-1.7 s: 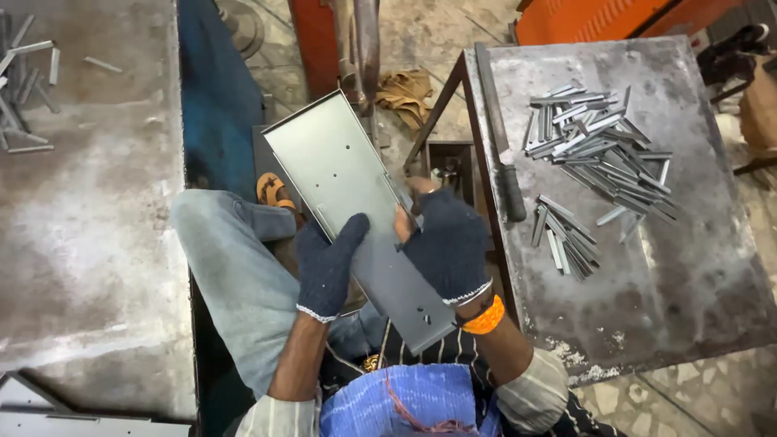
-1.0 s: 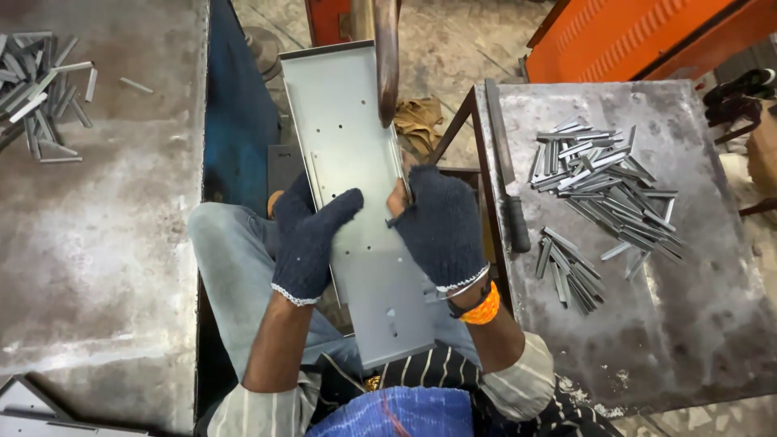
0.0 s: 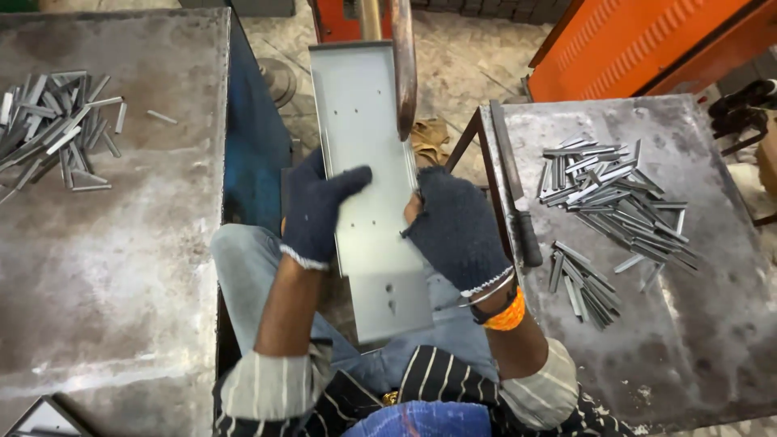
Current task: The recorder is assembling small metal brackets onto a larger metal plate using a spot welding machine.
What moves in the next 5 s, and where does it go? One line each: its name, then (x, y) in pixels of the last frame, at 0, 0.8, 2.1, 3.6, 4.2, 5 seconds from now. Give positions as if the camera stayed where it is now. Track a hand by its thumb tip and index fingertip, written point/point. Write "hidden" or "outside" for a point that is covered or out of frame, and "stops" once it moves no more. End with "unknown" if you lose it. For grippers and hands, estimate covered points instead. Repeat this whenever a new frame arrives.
grey metal plate with holes: (369, 192) (369, 183) outside outside hidden hidden
grey metal plate with holes: hidden (72, 277) (72, 277) (157, 290) (387, 247) (441, 248)
small flat metal tool: hidden hidden (228, 354) (268, 274) hidden hidden
left hand: (364, 173)/(364, 153) (363, 167)/(363, 147) outside (202, 278)/(103, 285) (359, 235)/(360, 226) (417, 242)/(419, 232)
right hand: (412, 202)/(423, 200) (408, 222)/(417, 216) (236, 356)/(240, 345) (276, 277)/(276, 268) (506, 251)/(516, 249) (477, 249)/(491, 242)

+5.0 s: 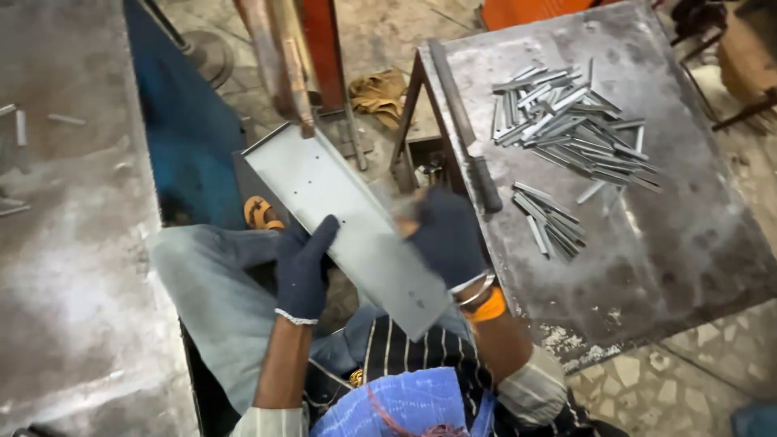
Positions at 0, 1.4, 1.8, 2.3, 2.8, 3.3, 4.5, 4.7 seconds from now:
grey metal plate with holes: (347, 228) (231, 252) (217, 221) (225, 203) (231, 203) (204, 156) (153, 199) (148, 214)
thin metal bracket: hidden (304, 209) (296, 162) (299, 151) (300, 148) (284, 125) (238, 142) hidden
left hand: (330, 224)/(335, 211) (283, 245)/(272, 228) (259, 199)/(253, 178) (261, 182)/(256, 160) (266, 182)/(264, 161) (234, 127)/(237, 110) (197, 178)/(194, 157) (193, 194)/(181, 177)
right hand: (397, 219)/(411, 209) (317, 228)/(309, 191) (304, 190)/(317, 198) (301, 177)/(313, 180) (305, 173)/(318, 178) (296, 175)/(306, 163) (242, 189)/(273, 189) (244, 193)/(268, 196)

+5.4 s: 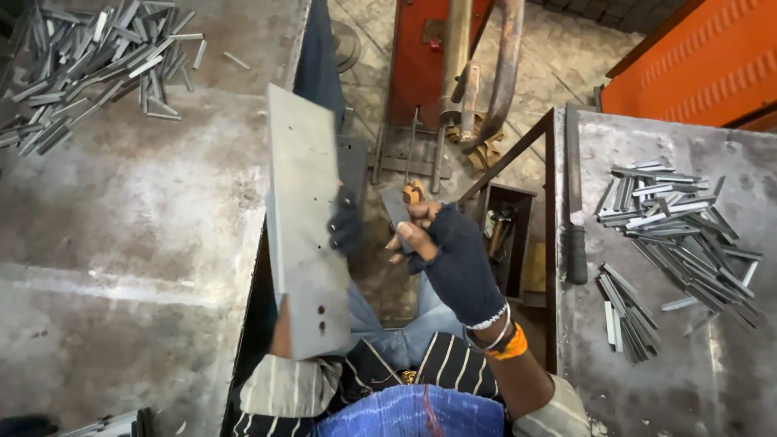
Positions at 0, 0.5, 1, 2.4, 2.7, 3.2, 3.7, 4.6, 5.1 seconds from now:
grey metal plate with holes: (308, 223) (171, 305) (78, 409) hidden hidden hidden hidden hidden hidden
grey metal plate with holes: hidden hidden hidden (221, 224) (246, 225) (357, 234) (496, 255) (550, 256) (533, 261)
small flat metal tool: (397, 212) (322, 256) (304, 244) (265, 208) (273, 203) hidden hidden hidden hidden
thin metal bracket: hidden hidden hidden hidden hidden hidden hidden (600, 255) (584, 251)
left hand: (296, 191)/(311, 191) (141, 305)/(139, 307) (141, 287)/(128, 285) (262, 212)/(207, 195) (272, 224)/(216, 206) (344, 208)/(347, 194) (488, 219)/(491, 223) (551, 240)/(548, 233) (537, 254)/(534, 243)
right hand: (407, 227)/(400, 219) (331, 262)/(328, 256) (315, 250)/(313, 245) (261, 218)/(269, 218) (268, 212)/(273, 212) (383, 206)/(394, 218) (611, 269)/(630, 284) (609, 231)/(620, 242) (588, 254)/(595, 246)

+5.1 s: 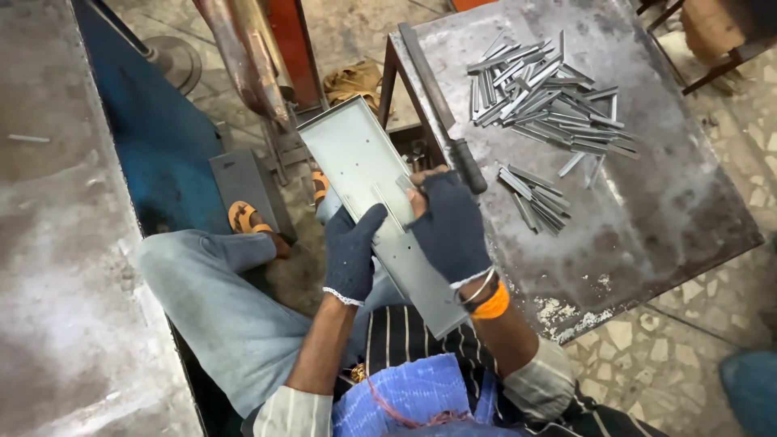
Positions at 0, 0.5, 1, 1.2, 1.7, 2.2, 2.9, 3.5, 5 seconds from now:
grey metal plate with holes: (382, 216) (376, 211) (370, 204) (323, 203) (252, 207) (255, 210) (230, 145) (241, 177) hidden
small flat metal tool: hidden (395, 199) hidden hidden hidden hidden hidden hidden (233, 244)
thin metal bracket: (404, 191) (410, 185) (416, 179) (369, 172) (284, 160) (281, 160) (269, 117) (275, 145) hidden
left hand: (379, 209)/(380, 198) (383, 213)/(383, 202) (379, 217)/(367, 193) (324, 206)/(318, 183) (239, 194)/(233, 173) (242, 195)/(239, 173) (210, 121)/(210, 105) (227, 157)/(229, 138) unknown
right hand: (408, 192)/(413, 180) (411, 209)/(410, 192) (418, 204)/(418, 195) (371, 197)/(370, 182) (278, 180)/(296, 183) (277, 185)/(291, 187) (285, 164)/(294, 159) (296, 211)/(305, 210) (242, 271)/(262, 270)

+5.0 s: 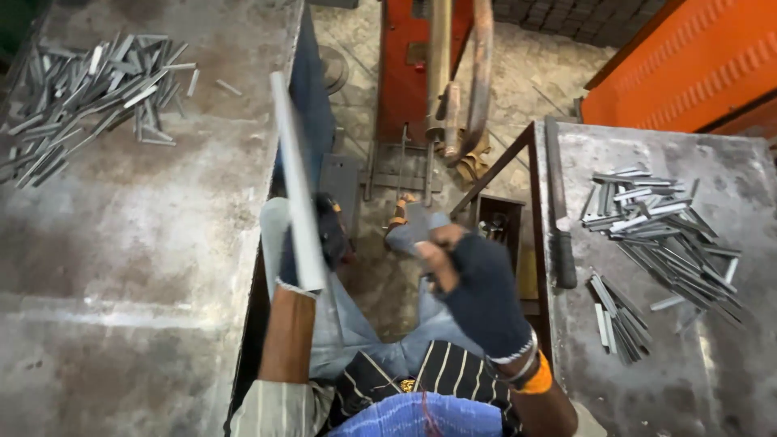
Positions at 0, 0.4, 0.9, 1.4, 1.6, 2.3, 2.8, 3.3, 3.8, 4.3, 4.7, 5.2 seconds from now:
grey metal plate with holes: hidden hidden hidden hidden hidden hidden hidden hidden hidden (216, 301) (133, 371) (124, 380)
small flat metal tool: (418, 226) (387, 225) (366, 236) (343, 249) (333, 306) (342, 290) (419, 258) (408, 280) (345, 324) (298, 250) (269, 291) (289, 262)
right hand: (419, 250)/(427, 256) (397, 238)/(401, 244) (341, 294)/(357, 286) (361, 260)/(376, 254) (354, 300)/(360, 290) (369, 293)/(358, 283) (385, 290)/(387, 208) (383, 320)/(369, 231) (328, 371)/(308, 260) (288, 265)/(310, 263) (262, 303)/(275, 300) (278, 277)/(299, 273)

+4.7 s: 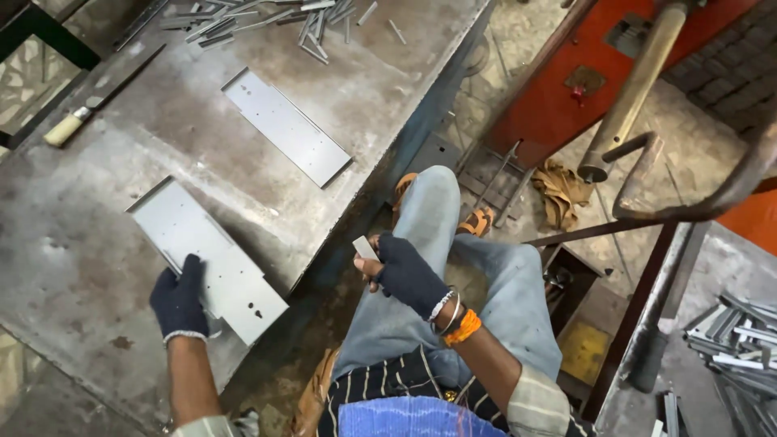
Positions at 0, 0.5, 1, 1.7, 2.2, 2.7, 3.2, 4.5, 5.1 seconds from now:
grey metal plate with holes: (287, 126) (287, 126) (327, 160) (404, 156) (605, 328) (668, 370) (650, 350) (658, 355) (740, 391)
small flat metal tool: (367, 251) (400, 234) (433, 237) (523, 246) (630, 338) outside outside hidden hidden
left hand: (199, 262)/(190, 263) (337, 195)/(316, 169) (360, 205)/(355, 140) (429, 131)/(400, 130) (569, 285)/(566, 270) (620, 327)/(616, 306) (607, 308)/(604, 294) (605, 328)/(596, 311) (643, 351)/(632, 324)
right hand: (358, 260)/(366, 261) (386, 244)/(402, 248) (419, 243)/(425, 248) (511, 240)/(509, 248) (618, 331)/(603, 340) (677, 436)/outside outside (665, 368)/(696, 357) (685, 387)/(726, 350)

